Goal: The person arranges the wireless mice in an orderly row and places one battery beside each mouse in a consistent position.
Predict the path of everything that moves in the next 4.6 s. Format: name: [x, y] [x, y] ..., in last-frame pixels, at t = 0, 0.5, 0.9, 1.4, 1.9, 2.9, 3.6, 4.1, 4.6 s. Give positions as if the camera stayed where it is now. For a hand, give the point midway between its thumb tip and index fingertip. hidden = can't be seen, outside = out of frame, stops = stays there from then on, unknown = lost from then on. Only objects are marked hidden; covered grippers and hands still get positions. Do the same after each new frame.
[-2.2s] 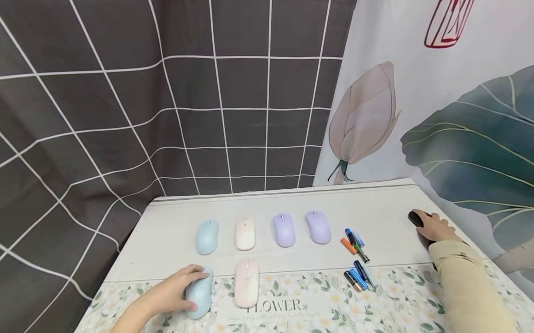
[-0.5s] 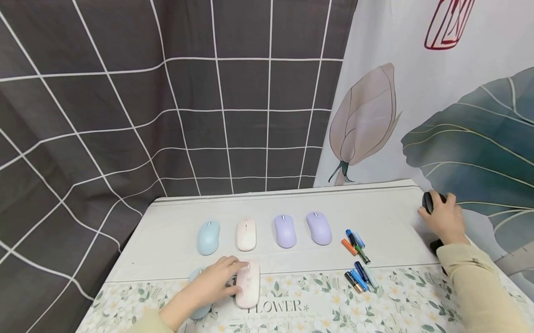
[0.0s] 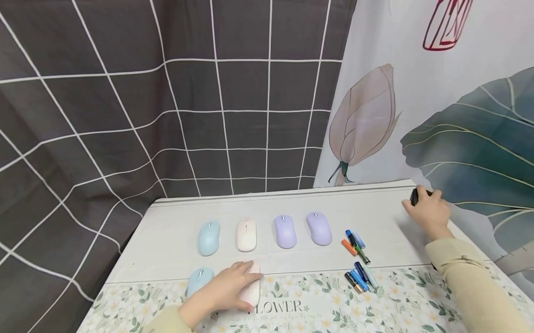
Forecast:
black wireless mouse: [420, 197] [390, 193] [361, 198] [335, 209] [314, 224] [292, 260] [293, 279] stops
right hand: [418, 194] [390, 190] [362, 195] [335, 206] [311, 218] [285, 254] [284, 271] [282, 274] [281, 274]

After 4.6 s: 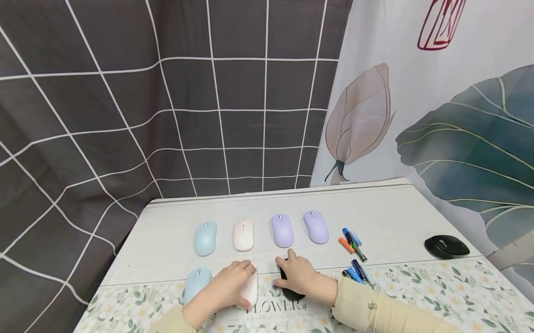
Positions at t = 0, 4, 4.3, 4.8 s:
black wireless mouse: [446, 247] [441, 239] [433, 227] [399, 211]
left hand: [257, 292] [305, 291] stops
right hand: [279, 274] [442, 234] [435, 223] [401, 208]

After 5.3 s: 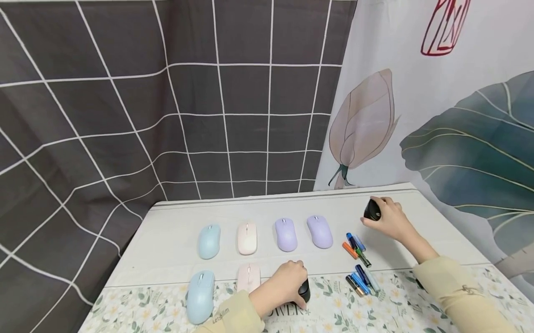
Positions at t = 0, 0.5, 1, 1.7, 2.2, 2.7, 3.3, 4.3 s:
black wireless mouse: [374, 211] [352, 216] [337, 228] [325, 254] [326, 272] [329, 276] stops
right hand: [373, 208] [350, 211] [334, 225] [320, 252] [320, 275] [323, 281] stops

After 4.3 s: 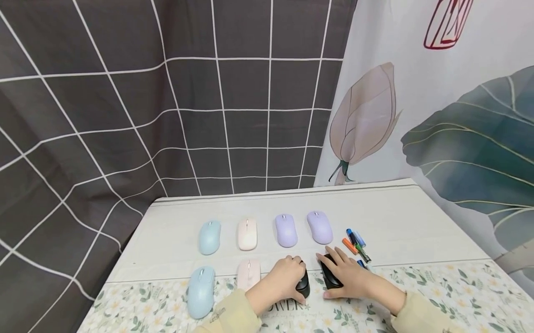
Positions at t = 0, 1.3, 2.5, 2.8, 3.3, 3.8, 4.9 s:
orange battery: [350, 246] [350, 246] [353, 249] [351, 250] [349, 245] hidden [314, 252]
left hand: [308, 289] [343, 257] [357, 249] [356, 250] [355, 249] [346, 238] [310, 241]
right hand: [324, 277] [391, 216] [428, 221] [426, 219] [422, 218] [420, 217] [412, 216]

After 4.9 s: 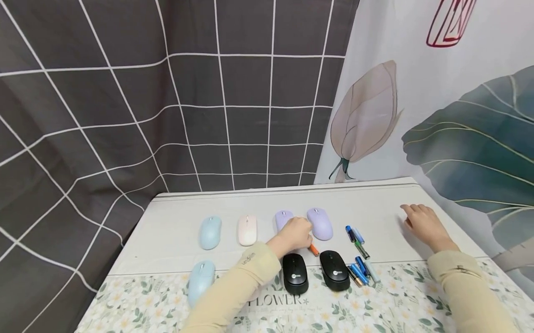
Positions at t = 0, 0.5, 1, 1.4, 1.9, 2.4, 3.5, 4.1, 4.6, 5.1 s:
orange battery: [313, 249] [304, 255] hidden hidden hidden [287, 246] [202, 257] [175, 265] [178, 271] [184, 258]
left hand: [310, 237] [309, 241] [314, 252] [311, 256] [309, 254] [293, 248] [209, 259] [180, 267] [184, 274] [189, 261]
right hand: [411, 214] [417, 218] [417, 220] [414, 218] [402, 212] [364, 204] [276, 232] [222, 253] [209, 236] [209, 234]

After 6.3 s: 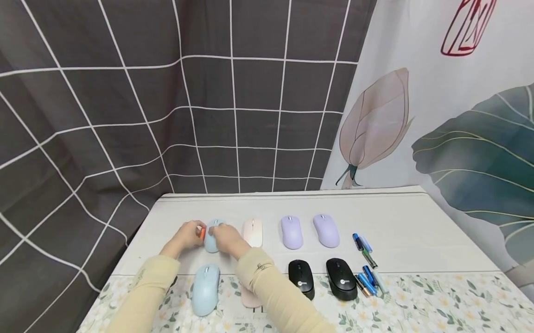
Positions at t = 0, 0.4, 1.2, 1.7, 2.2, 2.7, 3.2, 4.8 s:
left hand: [204, 237] [205, 238] [203, 234] [210, 232] [231, 217] [266, 211] [328, 230] [377, 287]
right hand: [215, 239] [214, 238] [209, 237] [215, 241] [262, 230] [340, 212] [378, 205] unknown

